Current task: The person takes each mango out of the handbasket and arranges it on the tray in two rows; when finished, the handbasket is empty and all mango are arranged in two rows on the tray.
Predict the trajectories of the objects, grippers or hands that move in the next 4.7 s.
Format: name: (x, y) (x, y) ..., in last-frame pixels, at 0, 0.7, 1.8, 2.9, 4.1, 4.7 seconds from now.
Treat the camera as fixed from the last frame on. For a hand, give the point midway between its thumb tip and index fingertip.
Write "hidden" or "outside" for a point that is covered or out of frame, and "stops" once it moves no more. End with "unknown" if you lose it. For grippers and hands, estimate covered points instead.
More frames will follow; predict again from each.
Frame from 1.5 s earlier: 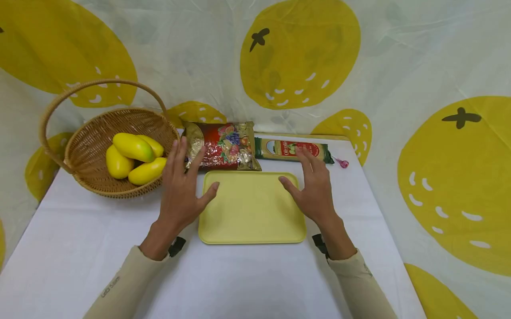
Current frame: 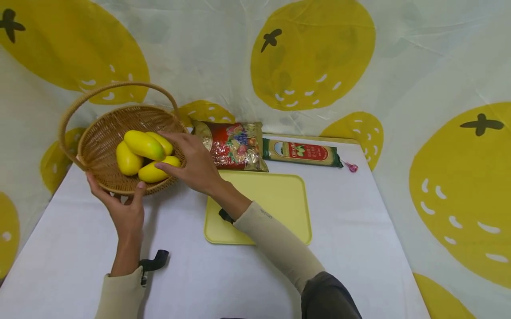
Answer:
yellow mango: (145, 145) (144, 145) (153, 141) (230, 172) (226, 177) (226, 177)
right hand: (161, 149) (144, 143) (161, 142) (242, 170) (223, 160) (171, 154)

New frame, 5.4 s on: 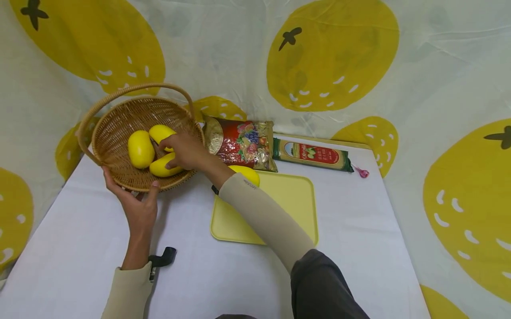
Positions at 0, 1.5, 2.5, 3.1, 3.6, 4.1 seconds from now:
yellow mango: (168, 166) (161, 162) (216, 159) (268, 170) (287, 184) (287, 185)
right hand: (165, 159) (167, 161) (221, 160) (274, 171) (293, 182) (288, 178)

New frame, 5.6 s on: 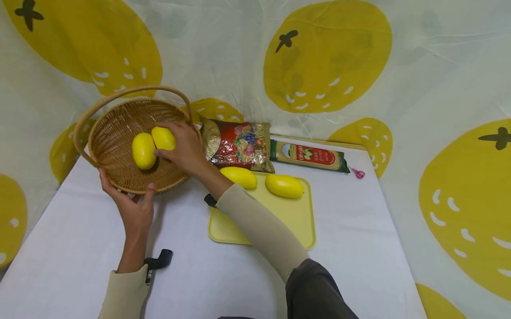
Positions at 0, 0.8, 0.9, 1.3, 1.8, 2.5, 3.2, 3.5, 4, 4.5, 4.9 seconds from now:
yellow mango: (164, 140) (160, 139) (160, 140) (157, 138) (160, 141) (192, 164) (226, 198) (233, 209) (232, 206) (233, 201) (242, 204)
right hand: (158, 137) (161, 136) (160, 137) (157, 135) (160, 138) (200, 164) (235, 199) (242, 207) (242, 204) (239, 192) (211, 178)

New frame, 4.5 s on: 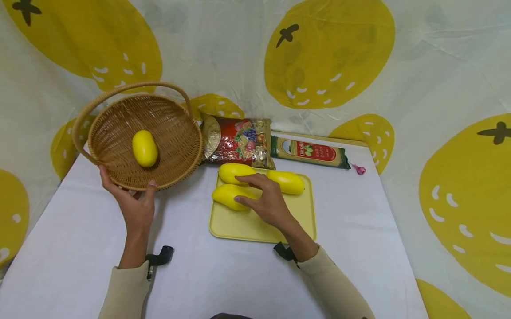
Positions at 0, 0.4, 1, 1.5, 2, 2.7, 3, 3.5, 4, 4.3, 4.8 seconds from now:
yellow mango: (145, 148) (145, 148) (145, 148) (145, 148) (144, 148) (141, 149) (141, 150) (134, 142) (153, 144) (170, 149) (206, 162)
right hand: (239, 189) (211, 174) (169, 154) (147, 140) (141, 137) (140, 145) (139, 146) (132, 142) (152, 147) (171, 153) (210, 170)

